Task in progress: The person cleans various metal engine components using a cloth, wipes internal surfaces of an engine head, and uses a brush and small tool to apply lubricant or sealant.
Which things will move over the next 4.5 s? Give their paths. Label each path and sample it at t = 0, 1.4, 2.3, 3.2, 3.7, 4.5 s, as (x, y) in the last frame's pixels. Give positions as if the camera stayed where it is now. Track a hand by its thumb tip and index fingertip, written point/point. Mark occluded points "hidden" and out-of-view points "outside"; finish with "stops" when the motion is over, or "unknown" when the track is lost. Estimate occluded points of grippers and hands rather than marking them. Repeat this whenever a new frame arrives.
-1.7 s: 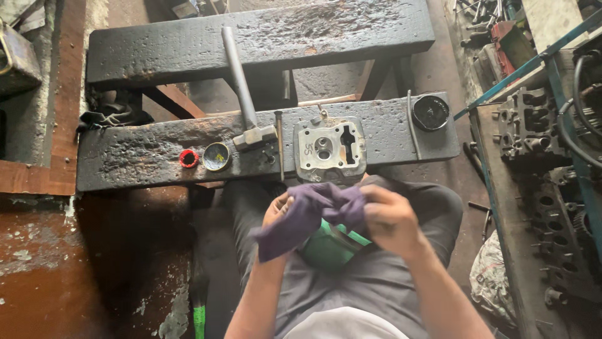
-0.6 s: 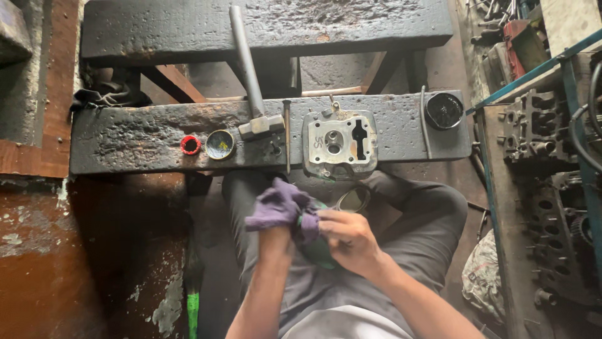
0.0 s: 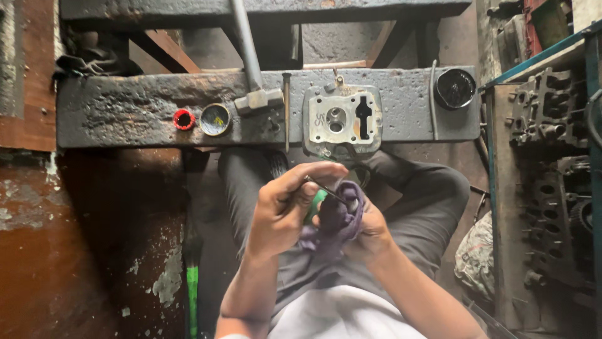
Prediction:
purple cloth: (337, 222) (330, 225) (317, 239) (318, 241) (330, 216) (347, 203)
steel engine valve: (326, 190) (332, 203) (316, 203) (309, 200) (257, 136) (264, 131)
left hand: (316, 184)/(330, 172) (334, 183)/(316, 179) (320, 186)/(299, 178) (318, 188)/(294, 179) (254, 130)/(245, 123) (348, 203)/(344, 177)
right hand: (353, 215)/(338, 192) (338, 219)/(334, 186) (328, 226)/(312, 194) (320, 221)/(308, 199) (332, 208)/(321, 175) (354, 185)/(341, 177)

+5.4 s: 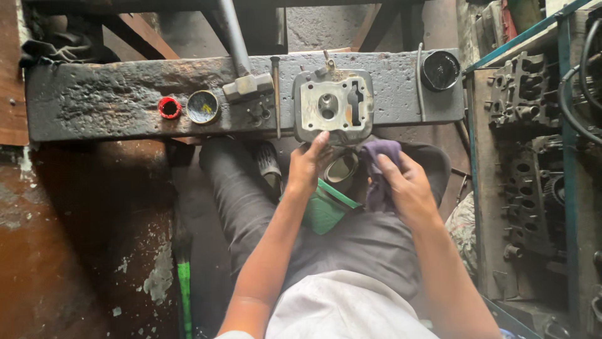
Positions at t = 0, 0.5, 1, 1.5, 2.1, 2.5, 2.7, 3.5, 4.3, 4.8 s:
purple cloth: (380, 171) (379, 138) (345, 175) (332, 138) (331, 137) (327, 163) (351, 190) (316, 159) (329, 138) (334, 202)
metal cylinder head marked SS: (333, 105) (338, 116) (340, 119) (338, 122) (338, 119) (341, 124) (334, 123) (332, 121) (331, 122) (331, 114)
left hand: (323, 137)/(326, 137) (326, 155)/(324, 147) (328, 158)/(324, 149) (326, 158)/(320, 145) (324, 159)/(322, 149) (325, 164)/(322, 153) (324, 162)/(322, 153) (319, 172)/(316, 157) (313, 159)/(316, 150) (320, 150)/(323, 146)
right hand: (382, 159)/(371, 154) (334, 151)/(337, 147) (345, 164)/(339, 165) (330, 152)/(333, 153) (324, 158)/(326, 151) (327, 148)/(324, 152) (357, 167)/(338, 177) (320, 153)/(319, 157) (314, 155)/(316, 155) (341, 225)/(342, 199)

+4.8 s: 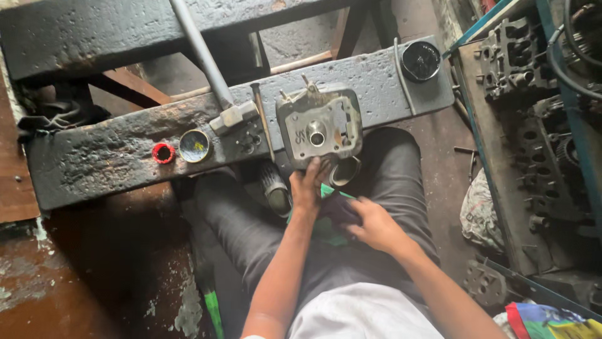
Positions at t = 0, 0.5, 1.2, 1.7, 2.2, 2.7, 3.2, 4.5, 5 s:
purple cloth: (340, 209) (370, 216) (320, 148) (339, 196) (318, 155) (313, 172) (330, 175) (350, 168) (313, 173)
left hand: (316, 160)/(318, 156) (320, 163)/(319, 154) (322, 166)/(322, 159) (322, 166)/(319, 156) (315, 164)/(318, 156) (325, 173)/(322, 163) (326, 167)/(324, 161) (324, 168)/(321, 160) (318, 165)/(322, 160)
right hand: (352, 230)/(348, 204) (371, 194)/(362, 204) (326, 174)/(331, 173) (349, 182)/(332, 184) (316, 163)/(328, 157) (316, 160)/(315, 165) (329, 159)/(336, 160) (330, 152)/(325, 156) (329, 182)/(326, 173)

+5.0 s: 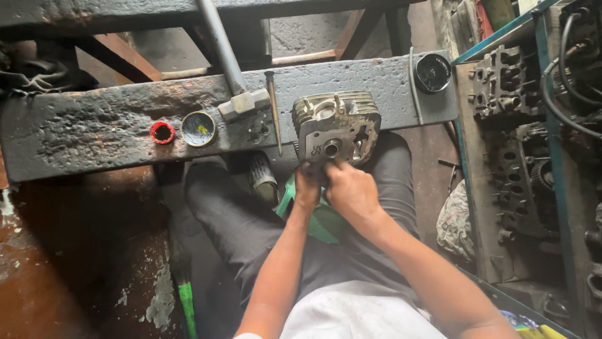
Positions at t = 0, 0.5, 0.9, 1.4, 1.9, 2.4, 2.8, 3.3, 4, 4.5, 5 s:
purple cloth: (320, 171) (306, 174) (318, 177) (324, 178) (333, 151) (371, 202) (361, 186) (330, 179) (359, 126) (323, 119) (353, 141)
left hand: (320, 163)/(323, 159) (302, 167)/(314, 164) (325, 170)/(326, 164) (313, 172)/(321, 166) (318, 167)/(316, 157) (321, 159)/(319, 154) (344, 182)/(347, 178) (330, 204)/(326, 202) (315, 156)/(317, 160) (321, 166)/(319, 165) (315, 162)/(314, 165)
right hand: (335, 182)/(332, 173) (306, 177)/(309, 176) (333, 146)/(338, 154) (332, 160)/(327, 165) (321, 163)/(327, 163) (371, 185)/(360, 187) (355, 196)/(348, 177) (356, 181)/(354, 162) (394, 163)/(382, 166) (323, 140)/(334, 142) (345, 131)/(337, 143)

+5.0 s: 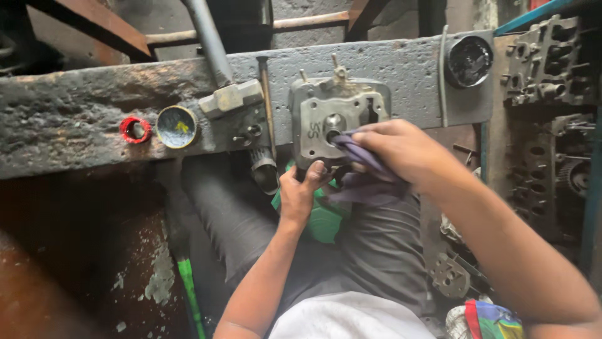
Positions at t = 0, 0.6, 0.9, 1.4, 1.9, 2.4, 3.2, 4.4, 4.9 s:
purple cloth: (369, 174) (420, 88) stops
metal cylinder head marked SS: (340, 122) (338, 117) (345, 139) (377, 171) (390, 193) (391, 188) (351, 121) (335, 130) (335, 130)
left hand: (319, 166)/(318, 163) (330, 155)/(287, 116) (329, 168)/(285, 126) (325, 212)/(281, 150) (317, 235)/(277, 156) (378, 279)/(303, 196) (355, 183)/(297, 124) (325, 188)/(315, 173) (326, 181)/(319, 166)
right hand: (359, 138)/(348, 150) (384, 99)/(385, 80) (419, 108)/(382, 97) (485, 159)/(459, 130) (494, 243)/(507, 199) (474, 177)/(463, 151) (411, 88)/(392, 76) (348, 210)/(350, 196) (153, 184)/(122, 141)

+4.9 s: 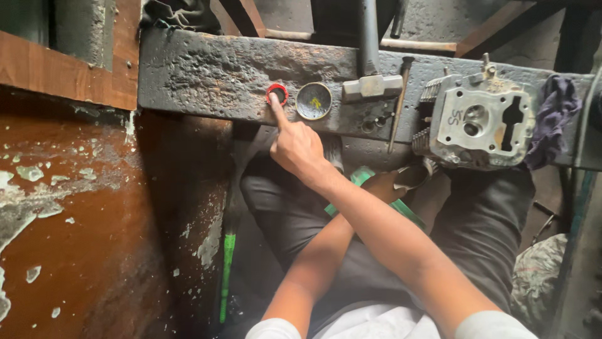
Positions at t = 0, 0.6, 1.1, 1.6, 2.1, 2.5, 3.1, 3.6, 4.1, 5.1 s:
left hand: (405, 191)/(397, 177) (407, 193)/(399, 181) (413, 189)/(414, 179) (425, 181)/(438, 179) (424, 184)/(436, 181) (423, 186)/(437, 180) (421, 186)/(428, 181) (412, 190)/(408, 185) (412, 191)/(412, 180) (404, 192)/(407, 184)
right hand: (281, 135)/(275, 90) (282, 128)/(282, 90) (392, 174)/(393, 133) (477, 187)/(469, 148) (470, 181)/(469, 137) (471, 178)/(467, 139) (440, 206)/(443, 173) (300, 150)/(287, 101) (291, 136)/(287, 94) (464, 150)/(461, 129)

